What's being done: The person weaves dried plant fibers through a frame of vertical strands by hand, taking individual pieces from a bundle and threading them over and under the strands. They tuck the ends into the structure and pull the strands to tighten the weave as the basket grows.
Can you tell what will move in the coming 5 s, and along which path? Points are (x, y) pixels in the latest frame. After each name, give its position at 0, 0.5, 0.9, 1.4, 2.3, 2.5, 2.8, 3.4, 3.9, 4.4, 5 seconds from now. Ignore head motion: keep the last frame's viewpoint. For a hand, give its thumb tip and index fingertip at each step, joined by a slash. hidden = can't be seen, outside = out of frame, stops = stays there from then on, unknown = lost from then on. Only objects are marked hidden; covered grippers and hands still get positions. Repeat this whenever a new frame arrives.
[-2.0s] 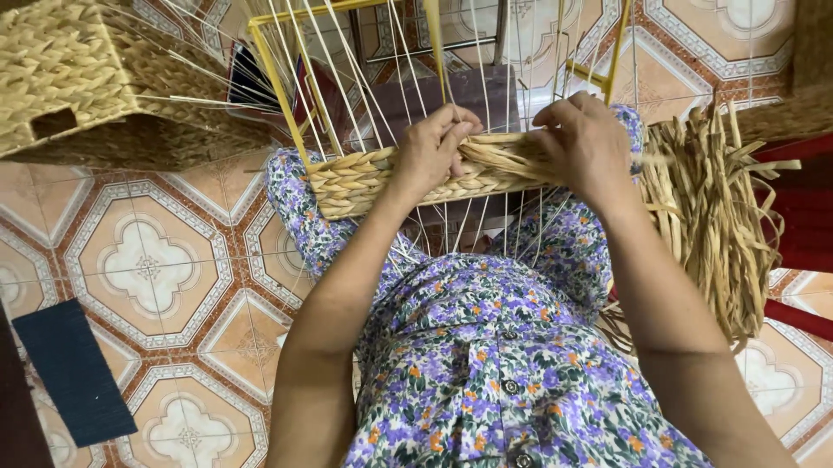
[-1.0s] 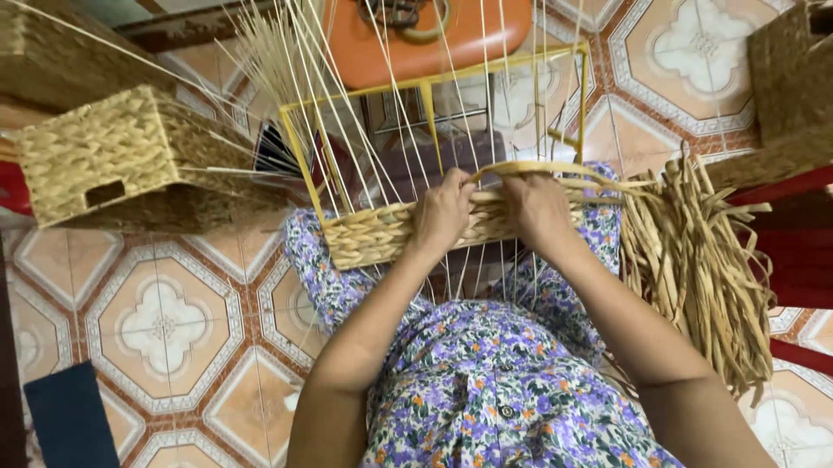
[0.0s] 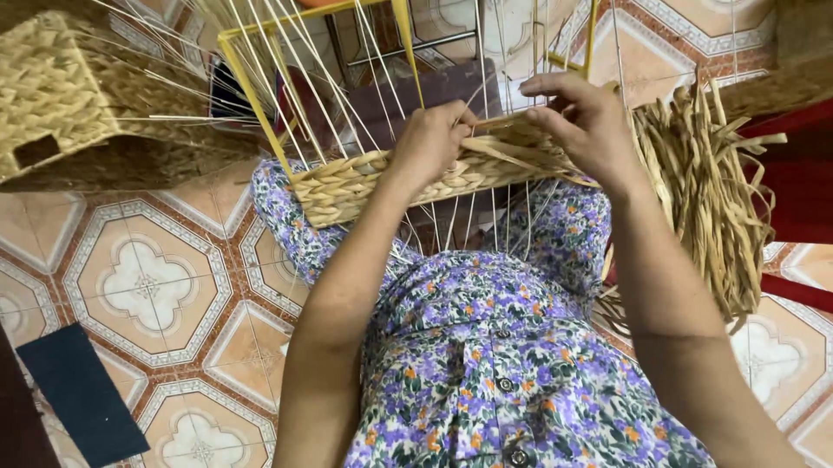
dried plant fiber strand: (534, 120) (550, 132) (554, 116) (567, 117) (509, 49) (554, 71) (585, 115) (591, 120) (641, 121) (563, 57) (573, 120)
dried plant fiber strand: (521, 159) (518, 161) (554, 158) (592, 124) (545, 80) (614, 120) (557, 127) (547, 140) (545, 137) (552, 149) (555, 164)
left hand: (468, 129)/(472, 132) (451, 117)/(452, 106) (469, 125)/(472, 83) (496, 129)/(493, 115) (476, 117)/(475, 120) (487, 115)/(483, 119) (506, 122)/(510, 117) (498, 122)/(487, 94) (510, 125)/(501, 128) (497, 119)/(490, 117) (506, 118)/(505, 121)
right hand: (534, 111)/(525, 91) (538, 146)/(560, 139) (525, 162)/(536, 153) (529, 124)/(522, 123) (592, 80)/(586, 83) (552, 116)/(545, 119) (540, 123)/(549, 95) (524, 156)/(535, 137) (551, 115)/(561, 106) (508, 101)/(500, 85) (574, 98)/(568, 77)

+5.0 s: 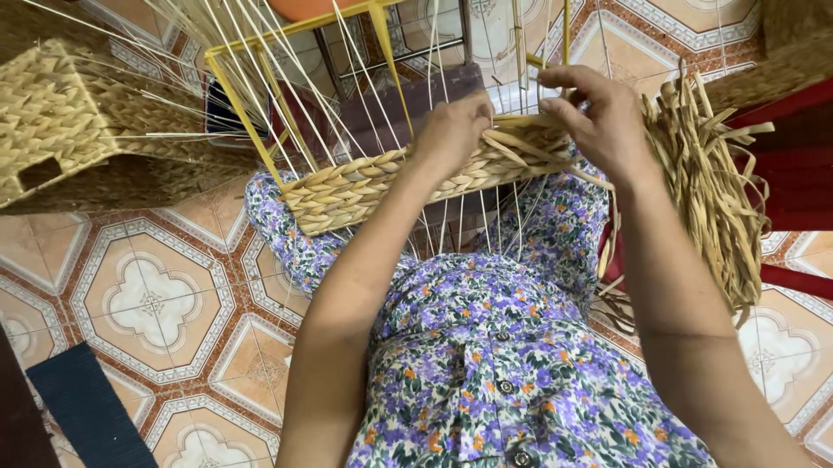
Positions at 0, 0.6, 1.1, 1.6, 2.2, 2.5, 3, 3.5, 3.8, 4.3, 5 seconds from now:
partly woven basket on yellow frame: (409, 148) (406, 147) (407, 145) (406, 142) (409, 143) (410, 141) (412, 140) (400, 129) (399, 130) (405, 141) (409, 144)
dried plant fiber strand: (553, 117) (599, 114) (578, 114) (576, 81) (564, 101) (576, 121) (583, 113) (554, 36) (561, 46) (646, 88) (609, 110)
dried plant fiber strand: (540, 161) (527, 149) (559, 133) (547, 132) (553, 147) (548, 141) (560, 151) (568, 117) (552, 140) (574, 165) (574, 166)
left hand: (489, 119)/(489, 122) (451, 95)/(453, 89) (515, 129)/(514, 127) (494, 119)/(493, 115) (509, 121)/(510, 122) (512, 102)/(518, 106) (513, 134)/(519, 89) (515, 98)/(505, 102) (509, 110)/(509, 104) (518, 116)/(517, 118) (484, 96)/(486, 100)
right hand: (550, 96)/(543, 75) (557, 122)/(573, 110) (548, 123)/(555, 114) (507, 106)/(506, 92) (560, 114)/(569, 84) (564, 127)/(580, 113) (562, 161)/(570, 146) (544, 99)/(540, 87) (531, 67)/(533, 58) (594, 96)/(581, 92) (606, 111)/(607, 106)

